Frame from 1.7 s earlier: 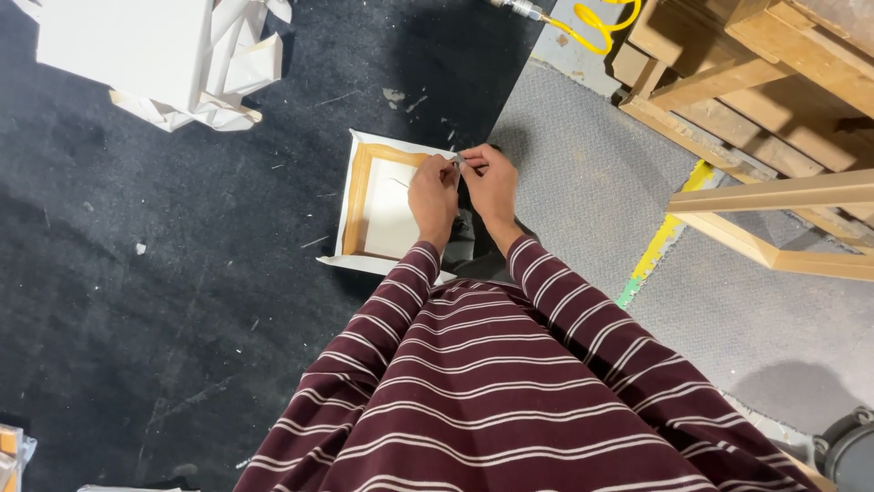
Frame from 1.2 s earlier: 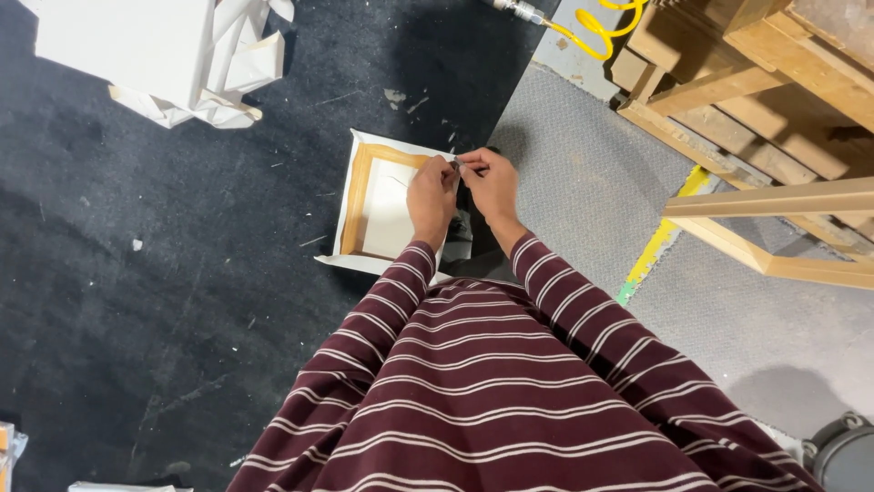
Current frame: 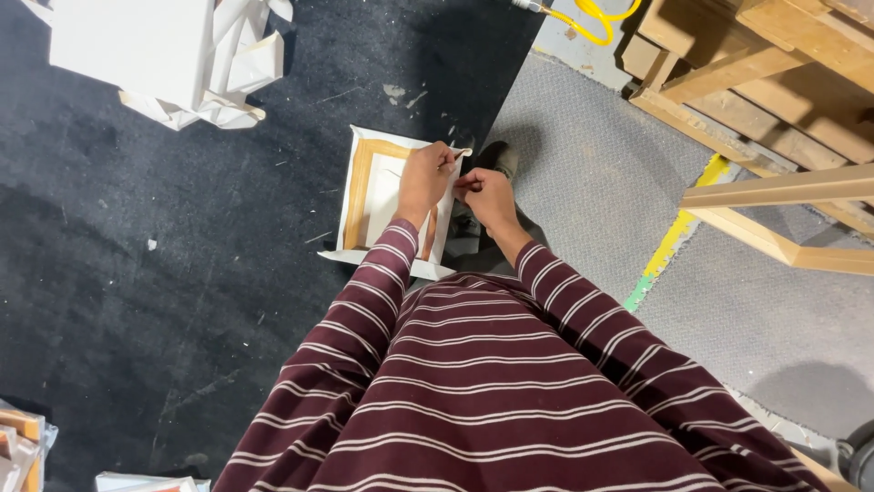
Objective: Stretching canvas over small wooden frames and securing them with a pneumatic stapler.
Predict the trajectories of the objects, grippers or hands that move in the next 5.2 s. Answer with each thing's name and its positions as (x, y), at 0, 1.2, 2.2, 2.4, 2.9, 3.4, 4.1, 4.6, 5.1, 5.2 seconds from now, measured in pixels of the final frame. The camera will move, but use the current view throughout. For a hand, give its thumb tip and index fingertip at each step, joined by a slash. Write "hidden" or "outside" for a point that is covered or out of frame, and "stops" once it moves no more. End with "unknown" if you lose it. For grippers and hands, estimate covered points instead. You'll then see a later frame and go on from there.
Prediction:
small wooden frame with white canvas: (395, 204) (394, 196) (390, 181) stops
small metal razor blade: (457, 186) (451, 199) (445, 235) (450, 232) (455, 225) (450, 232) (457, 230) (444, 232) stops
bunch of white canvas strips: (448, 163) (443, 153) (438, 131) (438, 127) (420, 156) (428, 231) (431, 237) stops
left hand: (451, 166)/(449, 166) (449, 153)/(446, 154) (427, 129)/(435, 134) (430, 123)/(434, 129) (412, 160)/(421, 161) (446, 236)/(436, 222) (436, 242)/(430, 239) (438, 246)/(430, 241) stops
right hand: (456, 191)/(453, 184) (451, 199)/(450, 194) (444, 238)/(447, 237) (457, 234)/(454, 233) (455, 226)/(456, 222) (464, 239)/(452, 232) (463, 236)/(458, 221) (448, 234)/(443, 227) stops

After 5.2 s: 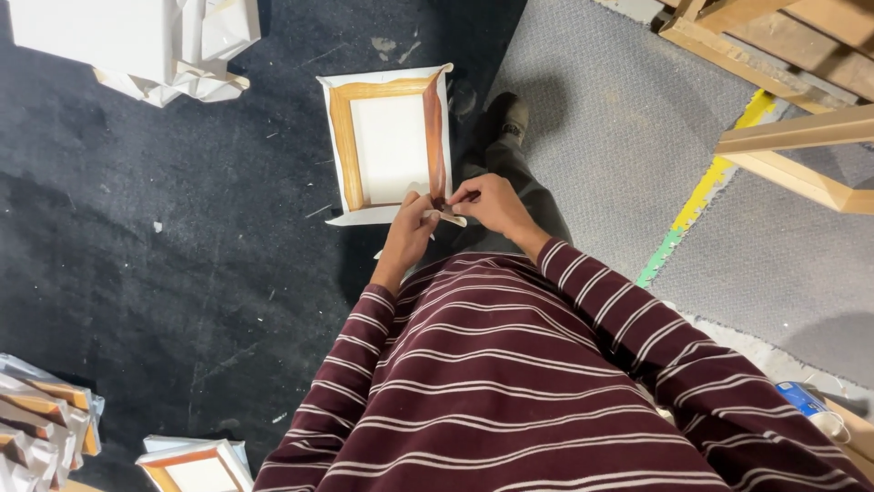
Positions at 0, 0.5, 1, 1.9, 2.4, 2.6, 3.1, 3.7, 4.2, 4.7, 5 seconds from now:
small wooden frame with white canvas: (389, 146) (389, 146) (390, 147) (396, 146) (394, 145) (390, 144) (387, 140) (392, 140) (377, 159) stops
small metal razor blade: (448, 206) (452, 210) (458, 210) (458, 210) (457, 214) (455, 210) (463, 212) (463, 202) (485, 143) (474, 135) (474, 134)
bunch of white canvas strips: (426, 212) (426, 217) (428, 218) (431, 219) (427, 221) (421, 222) (414, 230) (432, 196) (444, 164) (452, 127) (454, 125)
left hand: (440, 214)/(432, 220) (439, 218)/(429, 226) (438, 218)/(427, 229) (444, 216)/(437, 229) (441, 210)/(433, 227) (435, 210)/(426, 226) (424, 203)/(421, 216) (445, 199)/(425, 189) (458, 182)/(437, 157) (467, 132)/(463, 130) (469, 132)/(468, 127)
right hand: (451, 211)/(447, 204) (458, 213)/(454, 205) (462, 210)/(459, 203) (464, 212)/(460, 205) (464, 215)/(460, 209) (462, 214)/(457, 208) (466, 212)/(462, 205) (470, 200)/(463, 199) (488, 143)/(482, 143) (479, 143)/(480, 135) (476, 138)/(478, 131)

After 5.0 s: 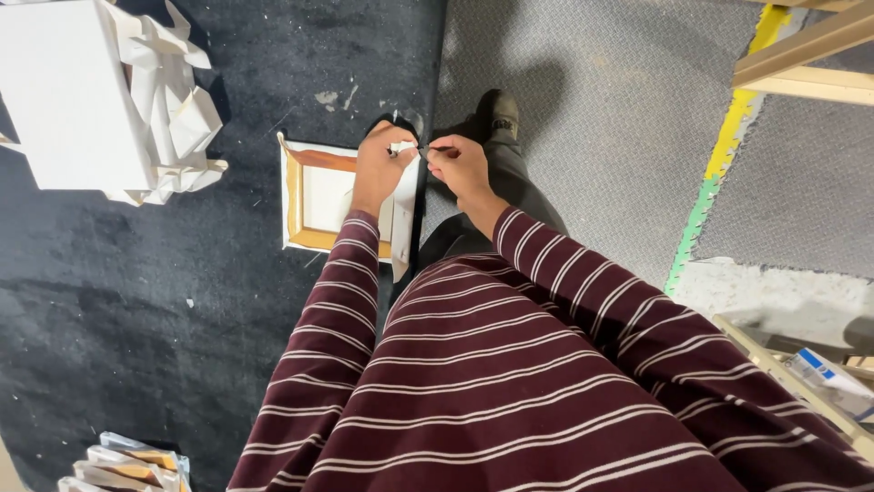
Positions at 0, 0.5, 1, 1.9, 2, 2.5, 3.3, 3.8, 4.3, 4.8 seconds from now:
small metal razor blade: (425, 149) (424, 154) (424, 153) (425, 157) (424, 159) (419, 169) (412, 196) (406, 208) (403, 201) (412, 208)
bunch of white canvas strips: (402, 146) (405, 155) (406, 154) (405, 158) (404, 158) (402, 156) (399, 154) (395, 148) (383, 124) (378, 112)
left hand: (418, 148)/(415, 144) (420, 154)/(417, 156) (420, 156)/(415, 156) (421, 157)/(414, 164) (421, 157)/(414, 163) (419, 156)/(412, 161) (413, 154)/(408, 158) (406, 146)/(403, 149) (395, 121)/(388, 126) (389, 107)/(383, 114)
right hand: (427, 153)/(429, 144) (426, 157)/(427, 149) (428, 159)/(428, 150) (426, 162)/(425, 153) (425, 163)/(423, 154) (419, 172)/(420, 167) (409, 198)/(408, 194) (406, 205)/(407, 207) (404, 202)/(405, 204) (409, 207)/(411, 209)

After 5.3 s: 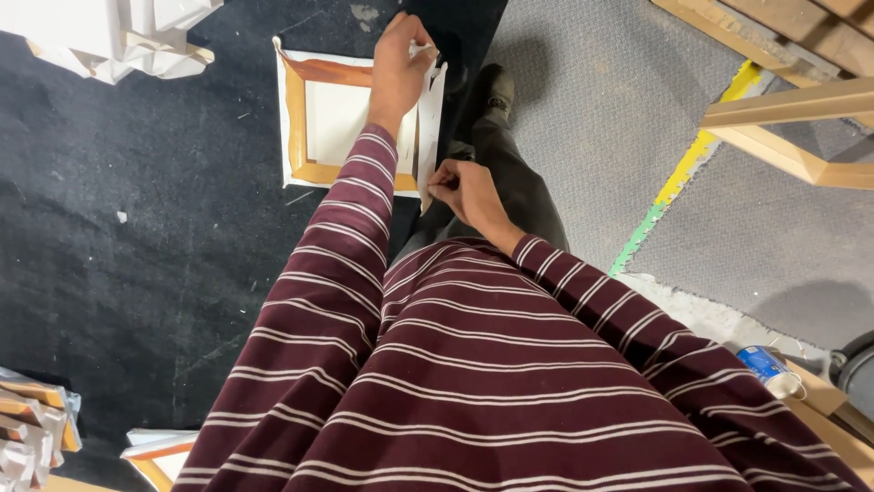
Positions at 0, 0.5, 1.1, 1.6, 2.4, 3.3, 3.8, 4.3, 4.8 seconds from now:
small wooden frame with white canvas: (348, 123) (351, 121) (377, 136) (372, 142) (367, 147) stops
small metal razor blade: (429, 187) (437, 182) (491, 112) (491, 107) (481, 99) (480, 95) (481, 94) (478, 97) (469, 108)
bunch of white canvas strips: (419, 51) (408, 40) (344, 48) (472, 114) (452, 92) stops
left hand: (429, 49)/(425, 52) (420, 31)/(415, 37) (336, 56)/(341, 37) (473, 119)/(475, 105) (462, 94)/(455, 97) stops
right hand: (428, 186)/(433, 187) (438, 180)/(442, 180) (488, 115)/(488, 107) (486, 109)/(488, 104) (476, 99)/(476, 92) (470, 95)/(472, 88) (471, 99)/(471, 92) (467, 97)/(467, 92) (460, 110)/(462, 105)

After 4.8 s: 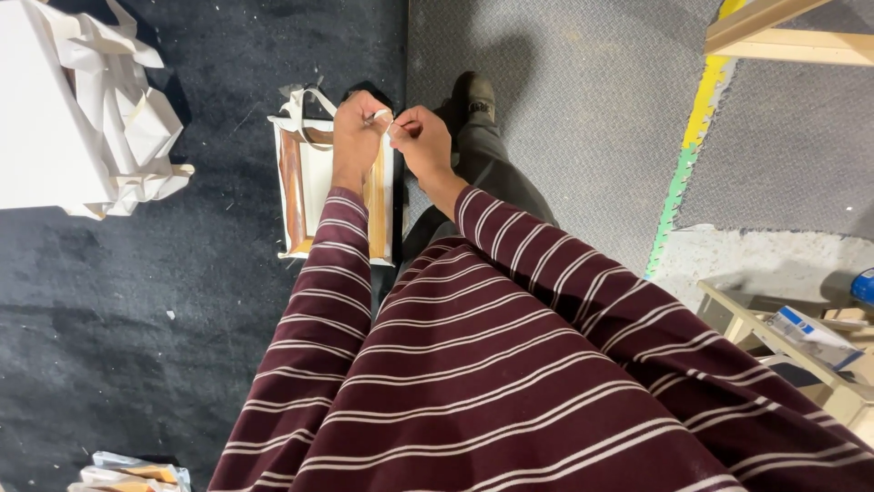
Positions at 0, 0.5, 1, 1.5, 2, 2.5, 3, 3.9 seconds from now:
small metal razor blade: (392, 128) (388, 127) (411, 128) (429, 138) (431, 127) outside outside outside
bunch of white canvas strips: (380, 115) (376, 113) (326, 139) (291, 253) (324, 301) (318, 287) (372, 237) outside
left hand: (390, 115)/(387, 120) (378, 117)/(377, 119) (315, 114)/(321, 119) (300, 260)/(280, 258) (341, 290)/(332, 293) (323, 282)/(329, 288) (348, 252)/(359, 257) outside
right hand: (394, 131)/(395, 126) (395, 134)/(388, 135) (413, 129)/(405, 117) (428, 142)/(421, 129) (429, 135)/(419, 121) outside outside outside

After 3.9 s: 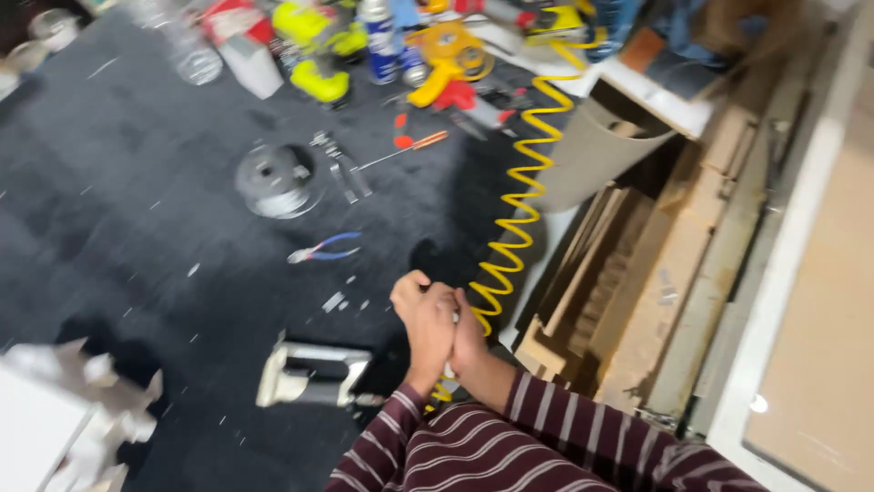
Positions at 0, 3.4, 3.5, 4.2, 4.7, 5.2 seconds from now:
beige and black pneumatic stapler: (321, 376) (321, 376) (321, 376) (321, 376) (321, 376) (308, 341)
left hand: (446, 295)/(453, 294) outside outside outside outside outside

